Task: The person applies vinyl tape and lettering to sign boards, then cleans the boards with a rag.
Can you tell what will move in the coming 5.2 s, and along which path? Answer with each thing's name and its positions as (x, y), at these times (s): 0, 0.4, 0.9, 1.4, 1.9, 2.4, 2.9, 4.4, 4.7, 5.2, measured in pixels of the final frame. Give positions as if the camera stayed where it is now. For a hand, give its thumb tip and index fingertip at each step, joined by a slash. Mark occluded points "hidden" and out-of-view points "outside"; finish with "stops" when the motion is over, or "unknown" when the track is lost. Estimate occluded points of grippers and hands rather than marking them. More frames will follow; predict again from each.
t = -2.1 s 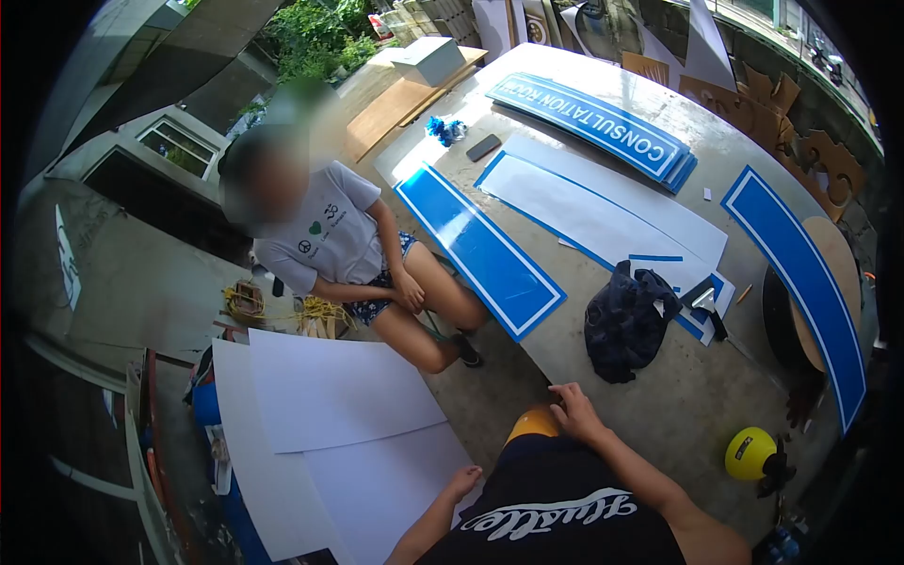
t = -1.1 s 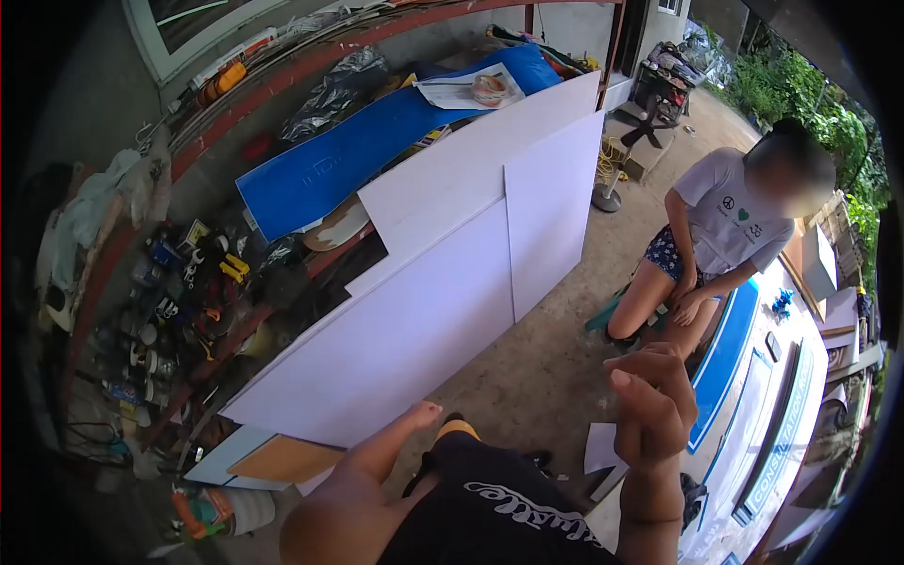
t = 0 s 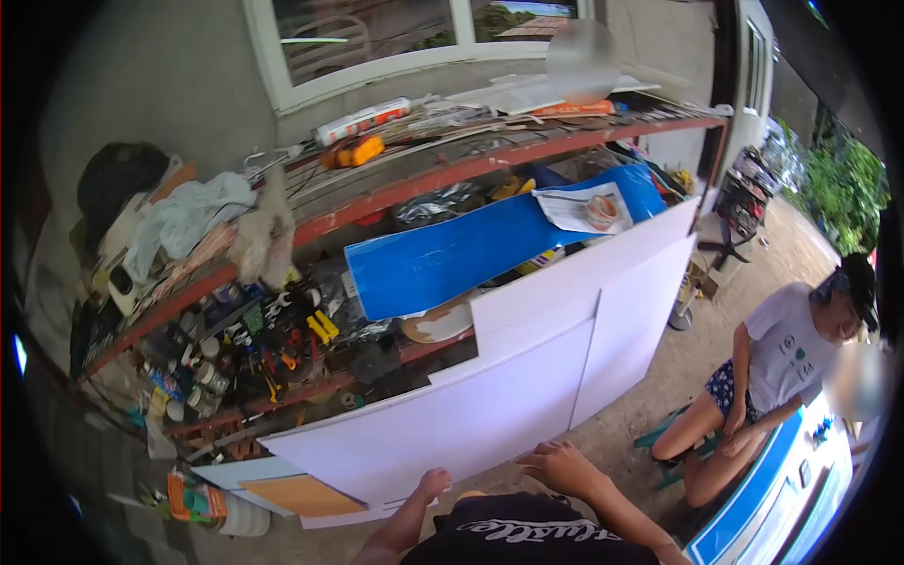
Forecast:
left hand: (448, 474)/(451, 478) (453, 490)/(453, 486) (512, 448)/(511, 448) (524, 525)/(524, 522) (592, 531)/(587, 529) (648, 495)/(643, 495) (636, 491)/(630, 491) outside/(618, 564) outside outside/(614, 564)
right hand: (526, 473)/(521, 463) (547, 496)/(549, 489) (544, 547)/(548, 542) outside outside outside (665, 563)/(661, 563) unknown

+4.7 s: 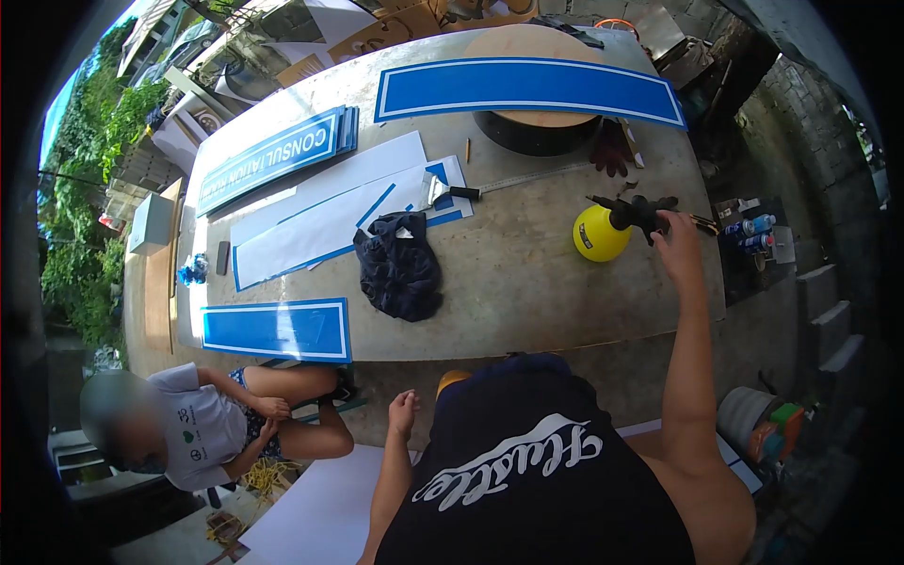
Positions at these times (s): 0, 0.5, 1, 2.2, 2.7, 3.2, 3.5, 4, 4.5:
yellow spray bottle: (603, 232) (600, 226) (580, 177) stops
dark navy rag: (398, 266) (398, 266) (398, 266) (492, 296) (580, 257) (560, 259) (624, 290) (701, 293) (535, 276)
short yellow pencil: hidden hidden hidden hidden (469, 275) (477, 277) (477, 305) (479, 379) (437, 437)
left hand: (412, 393)/(415, 391) (420, 405)/(424, 403) (413, 395)/(415, 391) (503, 323)/(503, 313) (494, 369)/(483, 361) (474, 283)/(466, 277) (478, 310)/(472, 315) (480, 385)/(475, 391) (439, 439)/(440, 444)
right hand: (656, 238)/(661, 216) (626, 217)/(628, 195) (601, 169)/(605, 153) (512, 329)/(522, 289) (615, 276)/(614, 234) (571, 276)/(560, 241) (641, 311)/(632, 280) (700, 300)/(712, 275) (526, 313)/(516, 281)

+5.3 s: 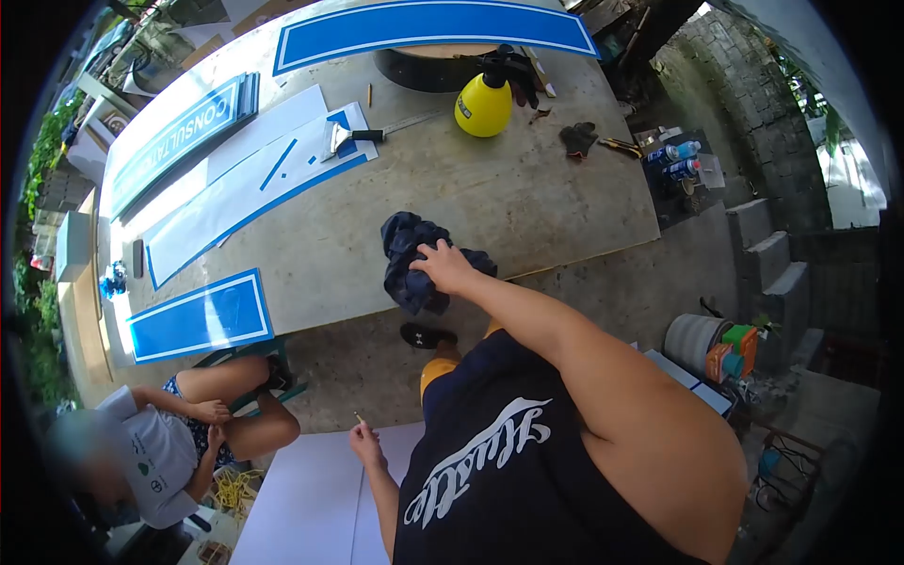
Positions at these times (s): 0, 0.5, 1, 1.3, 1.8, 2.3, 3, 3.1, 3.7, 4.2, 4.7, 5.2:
dark navy rag: (424, 261) (598, 197) (611, 206) (611, 246) (454, 211) (389, 195) (389, 195) (389, 195) (389, 195) (389, 195) hidden hidden
short yellow pencil: (359, 420) (467, 366) (427, 366) (426, 371) (347, 403) (337, 372) (274, 219) (274, 219) (274, 219) (274, 219) (274, 219) hidden
left hand: (362, 422)/(365, 426) (472, 366)/(468, 372) (437, 367)/(436, 372) (431, 375)/(429, 381) (345, 411)/(346, 412) (331, 386)/(328, 384) (264, 254)/(252, 247) (258, 303)/(253, 281) outside outside outside outside
right hand: (433, 275)/(415, 269) (621, 209)/(615, 182) (631, 214)/(633, 188) (623, 254)/(625, 229) (466, 245)/(439, 205) (400, 339)/(385, 321) (376, 259)/(369, 247) (348, 260)/(339, 250) (319, 388)/(311, 386) (400, 471)/(394, 470) (388, 482)/(392, 483) (374, 465)/(378, 463)

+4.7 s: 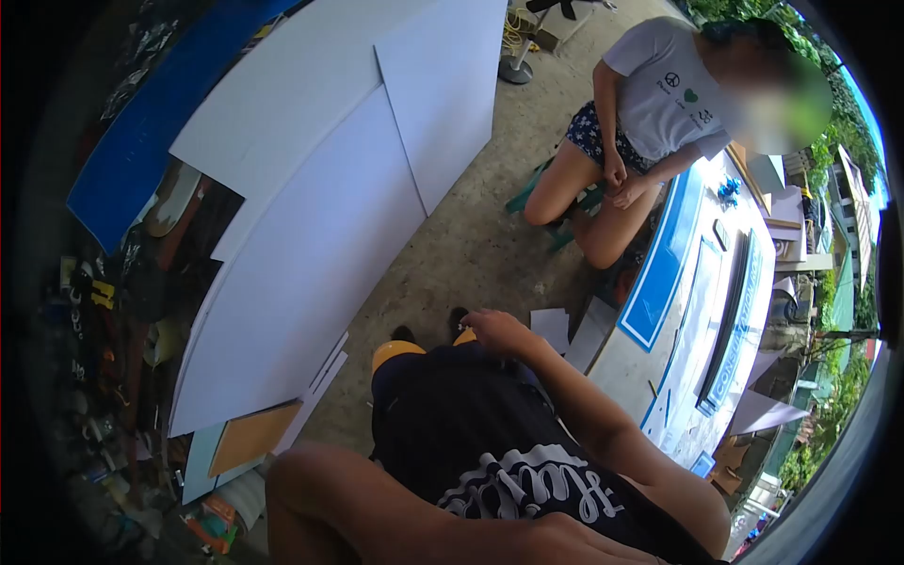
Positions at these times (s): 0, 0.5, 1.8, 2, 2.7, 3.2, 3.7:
left hand: (579, 550)/(602, 563) (645, 494)/(685, 485) (392, 455)/(400, 454) (364, 451)/(372, 445) (398, 486)/(400, 481) (369, 489)/(368, 480) (412, 508)/(413, 502)
right hand: (478, 331)/(465, 322) (494, 323)/(485, 319) (467, 357)/(468, 354) (406, 389)/(406, 384) (406, 389)/(410, 382) (393, 357)/(395, 357) (359, 418)/(362, 414)

